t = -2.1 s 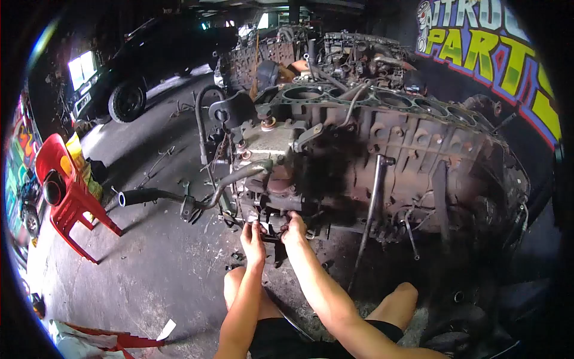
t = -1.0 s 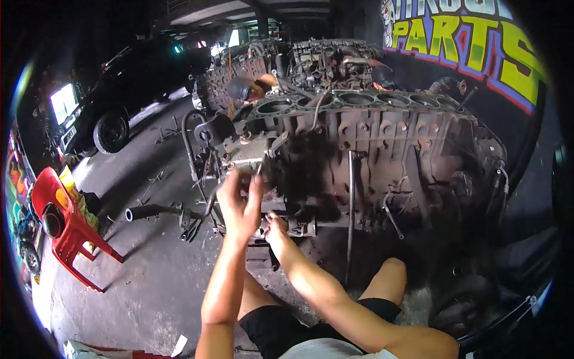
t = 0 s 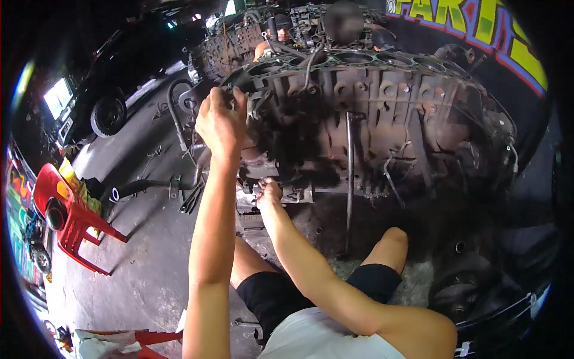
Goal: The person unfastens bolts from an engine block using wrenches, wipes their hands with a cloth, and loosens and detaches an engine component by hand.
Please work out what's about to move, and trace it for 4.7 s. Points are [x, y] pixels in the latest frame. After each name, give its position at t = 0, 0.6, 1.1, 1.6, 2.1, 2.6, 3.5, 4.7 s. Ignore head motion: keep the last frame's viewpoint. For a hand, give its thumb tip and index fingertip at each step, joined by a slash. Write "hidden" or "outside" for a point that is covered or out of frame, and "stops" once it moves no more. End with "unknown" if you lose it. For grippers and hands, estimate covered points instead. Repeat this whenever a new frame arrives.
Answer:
left hand: [236, 91]/[226, 102] [234, 165]/[236, 168] [257, 185]/[261, 190] [264, 184]/[262, 188] [265, 188]/[259, 189] [265, 190]/[261, 188] [260, 186]/[263, 189] [255, 184]/[263, 190]
right hand: [266, 178]/[267, 179] [273, 179]/[272, 182] [280, 179]/[280, 183] stops

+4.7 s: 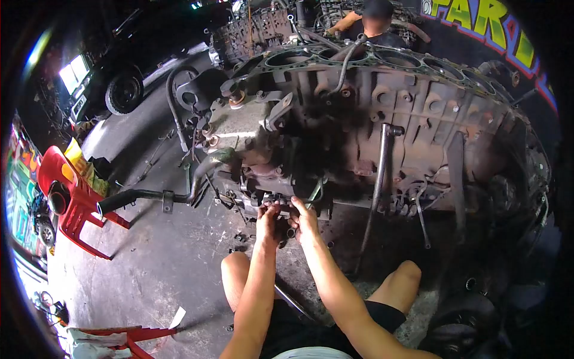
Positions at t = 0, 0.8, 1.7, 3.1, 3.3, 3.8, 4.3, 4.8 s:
silver combination wrench: [314, 194] [313, 194] [315, 193] [313, 194] [314, 198] [290, 238] [270, 233] [275, 219]
left hand: [265, 200]/[274, 207] [276, 206]/[281, 206] [270, 202]/[277, 205] [268, 198]/[278, 204] [269, 202]/[278, 206] [266, 229]/[274, 229] [253, 217]/[264, 216] [273, 202]/[280, 211]
right hand: [294, 198]/[296, 202] [294, 197]/[297, 200] [293, 198]/[297, 201] [294, 197]/[297, 203] [297, 200]/[298, 207] [301, 233]/[297, 224] [269, 235]/[270, 233] [275, 238]/[278, 240]

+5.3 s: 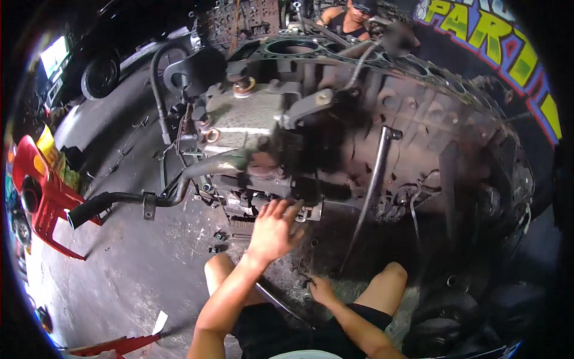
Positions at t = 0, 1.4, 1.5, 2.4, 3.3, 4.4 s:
left hand: [302, 226]/[298, 201] [323, 219]/[311, 204] [330, 216]/[315, 202] [340, 195]/[328, 208] [353, 198]/[331, 194] [343, 186]/[335, 184]
right hand: [308, 286]/[307, 279] [451, 90]/[460, 84] [442, 72]/[451, 63] [425, 73]/[432, 68] [430, 67]/[438, 64] [431, 70]/[434, 69]

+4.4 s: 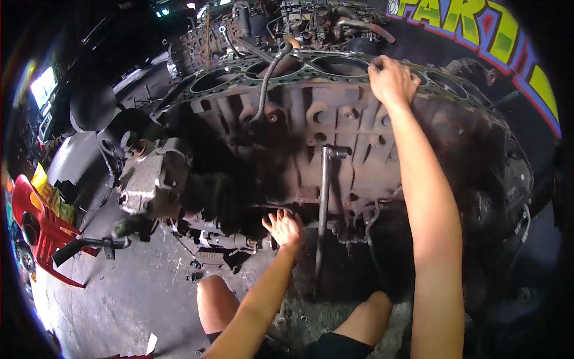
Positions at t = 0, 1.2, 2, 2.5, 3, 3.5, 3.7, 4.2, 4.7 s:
silver combination wrench: hidden [296, 301] [256, 193] [250, 183] [259, 180] [267, 178] [270, 177] [267, 181] [264, 195]
long steel bar: [258, 335] [258, 335] [258, 335] [258, 335] [258, 335] [258, 335] [258, 335] [247, 321] [284, 298]
left hand: [294, 214]/[286, 213] [292, 232]/[284, 223] [298, 231]/[285, 226] [297, 231]/[285, 228] [269, 201]/[248, 185] [278, 186]/[280, 173] [276, 187]/[276, 178] [265, 182]/[260, 177] [260, 176]/[255, 164]
right hand: [371, 66]/[377, 63] [294, 301]/[297, 291] [274, 200]/[269, 192] [260, 187]/[258, 182] [232, 175]/[236, 159] [253, 176]/[252, 162] [254, 202]/[257, 190] [262, 336]/[265, 328] [299, 315]/[302, 321]

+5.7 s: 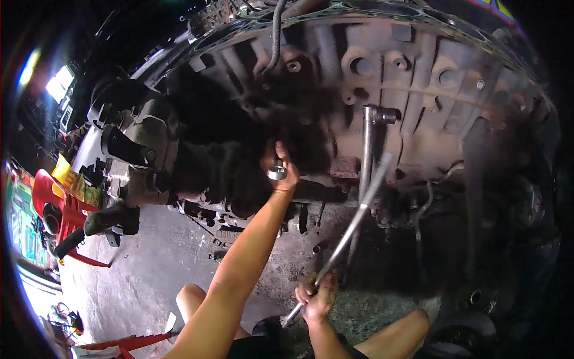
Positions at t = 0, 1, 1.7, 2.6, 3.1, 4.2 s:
silver combination wrench: [277, 167] [272, 171] [262, 173] [277, 156] [231, 169] hidden
long steel bar: [341, 242] [306, 227] [313, 227] [302, 318] stops
left hand: [280, 141]/[280, 137] [279, 140]/[281, 139] [271, 142]/[278, 143] [275, 142]/[275, 141] [275, 245]/[276, 230] [89, 188]/[69, 149]
right hand: [314, 276]/[306, 276] [297, 262]/[291, 259] [290, 265]/[283, 268] [272, 234]/[288, 204] [204, 183]/[244, 146] [288, 148]/[298, 155]

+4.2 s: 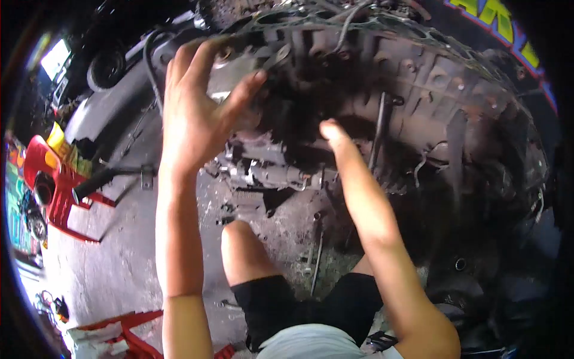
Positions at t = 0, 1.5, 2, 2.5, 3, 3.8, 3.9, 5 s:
silver combination wrench: hidden [333, 201] [333, 201] [333, 201] [331, 201] [354, 147] [352, 142] [345, 136]
left hand: [255, 75]/[231, 42] [258, 88]/[232, 43] [261, 93]/[235, 40] [232, 81]/[219, 48] [226, 78]/[221, 51] [216, 72]/[223, 60] [216, 71]/[223, 61] [225, 81]/[219, 67]
right hand: [317, 117]/[321, 124] [307, 117]/[315, 123] [309, 122]/[316, 122] [315, 199]/[320, 195] [333, 212]/[339, 208] [375, 160]/[372, 159] [371, 154]/[369, 153] [356, 144]/[358, 143]

